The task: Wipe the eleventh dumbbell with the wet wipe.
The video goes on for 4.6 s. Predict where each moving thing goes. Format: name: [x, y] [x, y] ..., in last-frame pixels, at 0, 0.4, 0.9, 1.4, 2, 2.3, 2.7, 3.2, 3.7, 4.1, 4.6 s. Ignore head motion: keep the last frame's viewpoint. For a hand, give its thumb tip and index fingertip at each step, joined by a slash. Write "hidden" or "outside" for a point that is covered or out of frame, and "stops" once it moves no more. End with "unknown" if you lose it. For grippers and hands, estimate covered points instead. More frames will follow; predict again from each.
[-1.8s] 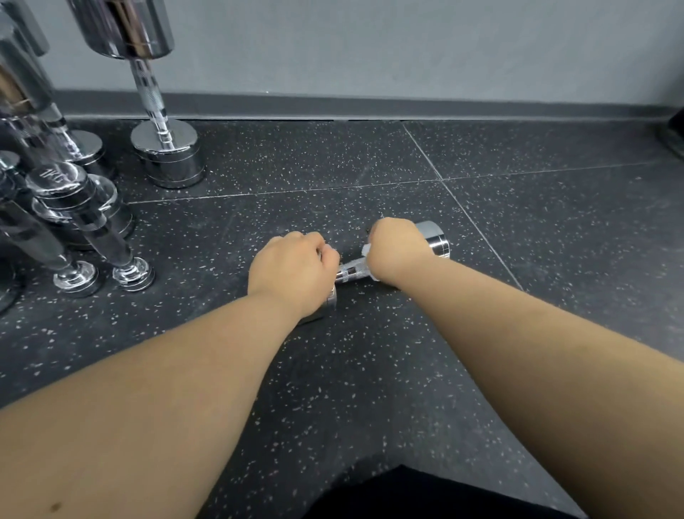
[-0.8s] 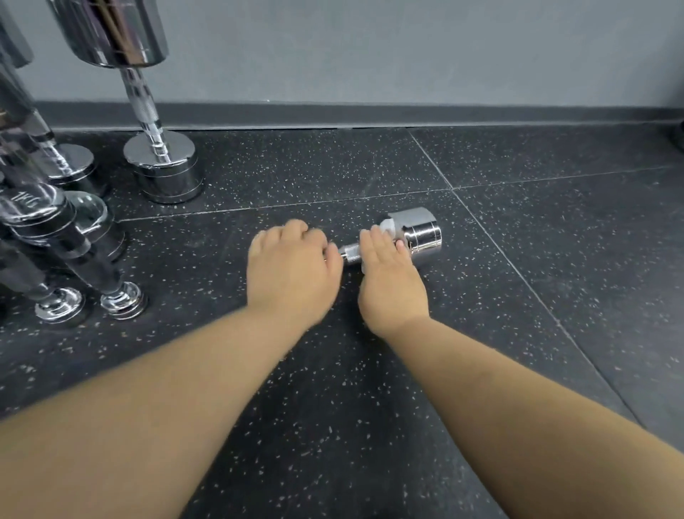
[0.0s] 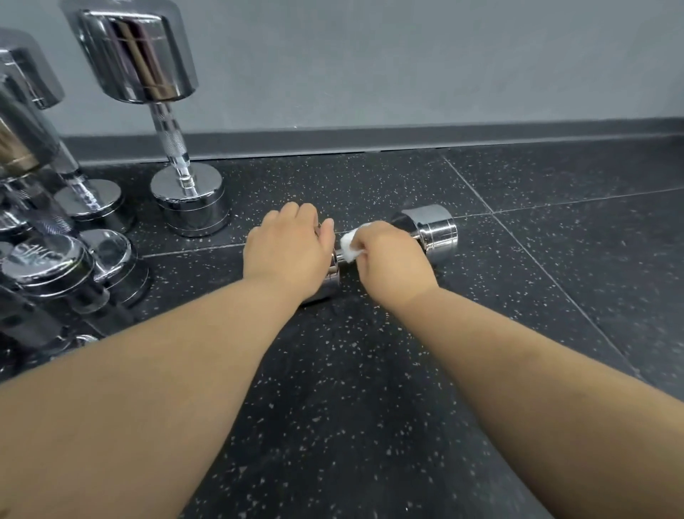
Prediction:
chrome 7 kg dumbbell: [372, 248] [367, 245] [361, 243] [362, 240] [382, 282] [404, 312] [423, 349] [419, 325] [415, 316] [407, 308] [407, 278]
crumpled white wet wipe: [349, 245] [358, 229] [357, 251] [379, 226] [359, 283] hidden hidden hidden hidden hidden hidden
left hand: [322, 217]/[308, 231] [318, 208]/[306, 229] [309, 202]/[304, 226] [303, 193]/[299, 227] [349, 284]/[338, 260] [374, 312]/[355, 301] [380, 325]/[360, 337] [334, 260]/[324, 294] [303, 350]/[314, 312] [356, 384]/[315, 310] [410, 337]/[368, 273]
right hand: [371, 250]/[355, 241] [372, 241]/[364, 248] [364, 248]/[362, 249] [393, 230]/[374, 224] [374, 275]/[343, 273] [398, 309]/[386, 308] [418, 327]/[413, 334] [395, 304]/[388, 323] [357, 380]/[348, 312] [356, 359]/[353, 291] [402, 343]/[400, 266]

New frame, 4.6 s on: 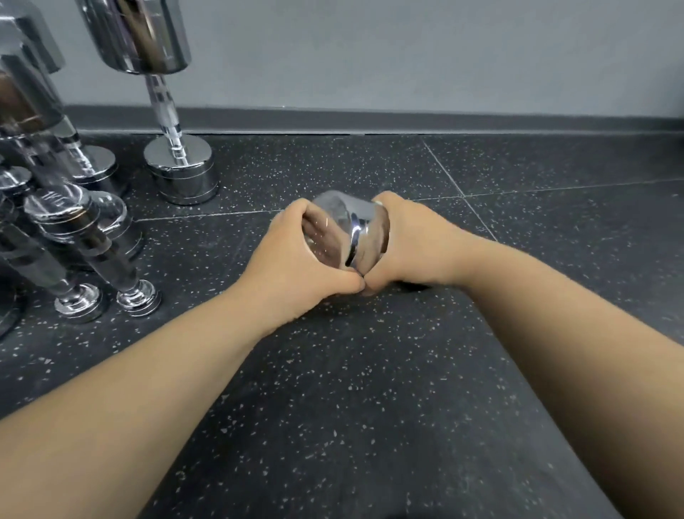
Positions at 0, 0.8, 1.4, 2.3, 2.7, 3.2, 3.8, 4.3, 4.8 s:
chrome 7 kg dumbbell: [369, 238] [316, 221] [255, 304] [246, 308] [239, 309] [247, 310] [259, 285] [258, 299] [270, 282]
crumpled white wet wipe: hidden hidden hidden hidden hidden hidden [309, 253] [306, 265] [303, 280]
left hand: [368, 284]/[336, 232] [292, 170]/[294, 173] [214, 182]/[240, 149] [188, 213]/[237, 172] [182, 221]/[238, 183] [187, 250]/[231, 169] [201, 257]/[247, 179] [209, 253]/[255, 183] [216, 244]/[249, 183]
right hand: [362, 292]/[365, 229] [283, 154]/[310, 194] [299, 190]/[275, 238] [168, 184]/[169, 128] [185, 185]/[172, 136] [247, 211]/[257, 159] [233, 247]/[358, 188] [348, 168]/[372, 189] [164, 227]/[363, 217]

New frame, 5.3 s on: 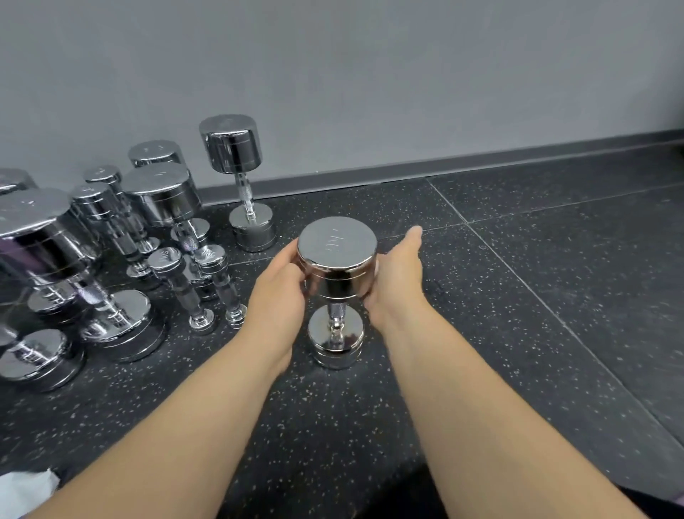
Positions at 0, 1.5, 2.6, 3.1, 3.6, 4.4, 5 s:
crumpled white wet wipe: hidden [325, 301] [312, 296] [301, 268] [292, 265] [314, 227] [305, 220]
left hand: [308, 270]/[323, 231] [302, 278]/[328, 245] [316, 305]/[322, 294] [309, 288]/[307, 262] [302, 270]/[315, 268] [305, 220]/[317, 210] [308, 232]/[320, 241]
right hand: [412, 221]/[366, 241] [328, 298]/[334, 290] [371, 292]/[367, 287] [369, 261]/[361, 259] [375, 255]/[363, 252] [374, 251]/[356, 248] [375, 242]/[356, 242]

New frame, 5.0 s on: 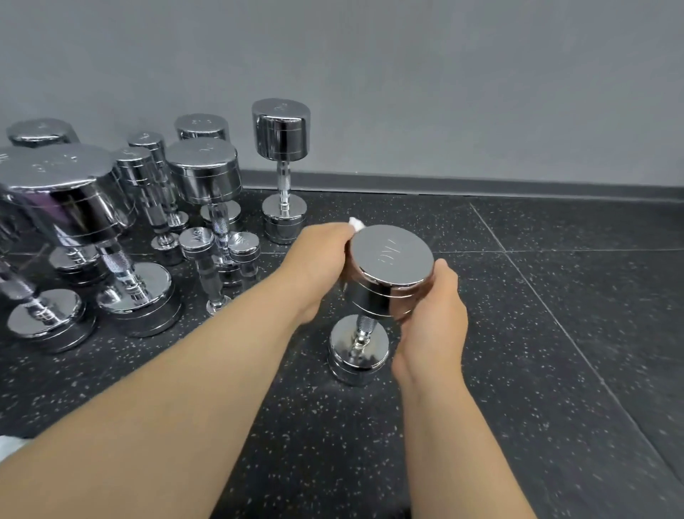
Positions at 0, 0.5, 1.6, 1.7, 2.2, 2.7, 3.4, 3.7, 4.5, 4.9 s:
chrome 7 kg dumbbell: [374, 308] [377, 312] [377, 307] [379, 307] [380, 308] [377, 309] [373, 300] [376, 288] [364, 316] [363, 311]
crumpled white wet wipe: [355, 225] [394, 226] [431, 244] [421, 229] [420, 229] [428, 274] [441, 274] [432, 243] [353, 259] [362, 263]
left hand: [357, 239]/[366, 251] [388, 228]/[392, 239] [388, 213]/[391, 239] [388, 209]/[383, 239] [385, 206]/[381, 237] [382, 207]/[380, 236] [373, 210]/[375, 236] [370, 233]/[394, 239] [319, 219]/[369, 229] [297, 214]/[360, 227]
right hand: [430, 263]/[407, 258] [426, 267]/[412, 275] [424, 244]/[427, 253] [413, 232]/[415, 241] [416, 233]/[415, 240] [423, 276]/[413, 281] [437, 271]/[417, 275] [431, 243]/[421, 250] [365, 250]/[346, 253] [370, 271]/[358, 264]

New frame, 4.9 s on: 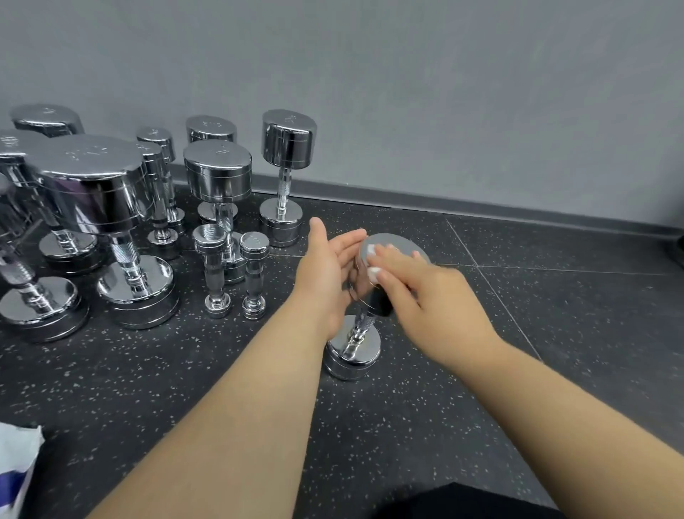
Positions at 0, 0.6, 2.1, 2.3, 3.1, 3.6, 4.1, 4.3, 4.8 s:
crumpled white wet wipe: [374, 265] [438, 270] [353, 311] [346, 286] [391, 233] [411, 239] [414, 247] [429, 274] [411, 291]
left hand: [315, 219]/[369, 234] [343, 225]/[372, 231] [355, 321]/[366, 290] [352, 290]/[361, 278] [392, 227]/[412, 240] [392, 245]/[412, 239] [394, 235]/[404, 234] [391, 233]/[404, 236] [389, 231]/[399, 235]
right hand: [382, 272]/[369, 266] [430, 274]/[401, 267] [431, 288]/[429, 283] [426, 290]/[425, 283] [431, 286]/[429, 276] [441, 248]/[425, 239] [408, 271]/[405, 255] [415, 282]/[412, 274] [400, 285]/[391, 274]

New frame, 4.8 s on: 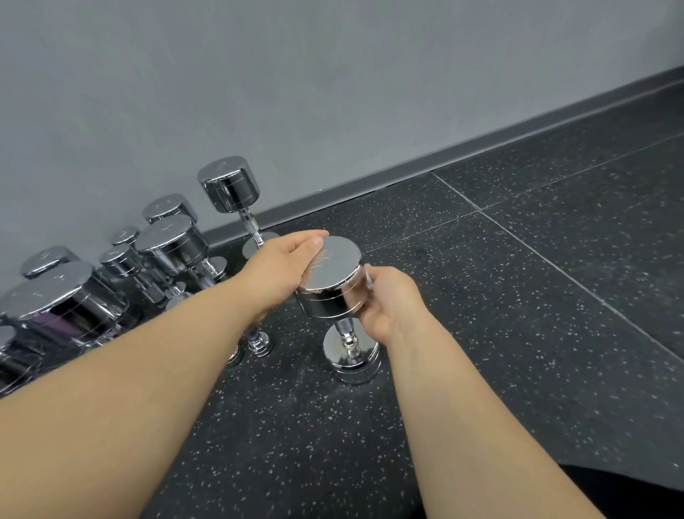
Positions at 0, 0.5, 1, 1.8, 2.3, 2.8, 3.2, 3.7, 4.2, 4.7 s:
chrome 7 kg dumbbell: [340, 312] [331, 312] [322, 320] [322, 323] [308, 342] [308, 342] [320, 314] [254, 215] [255, 242] [230, 251]
crumpled white wet wipe: [369, 280] [338, 257] [314, 262] [294, 265] [279, 322] [266, 329] [306, 310] [270, 272] [246, 246] [178, 238]
left hand: [317, 235]/[332, 233] [298, 264]/[316, 253] [288, 272]/[308, 257] [274, 277]/[298, 273] [285, 325]/[286, 294] [254, 342]/[269, 325] [293, 238]/[321, 275] [239, 172]/[267, 196] [228, 198]/[246, 219] [185, 252]/[189, 238]
right hand: [357, 278]/[342, 272] [340, 275]/[332, 242] [321, 281]/[308, 291] [307, 262]/[282, 254] [276, 314]/[274, 279] [349, 283]/[358, 293] [312, 255]/[317, 270] [251, 176]/[254, 192] [241, 196]/[248, 218] [211, 231]/[205, 235]

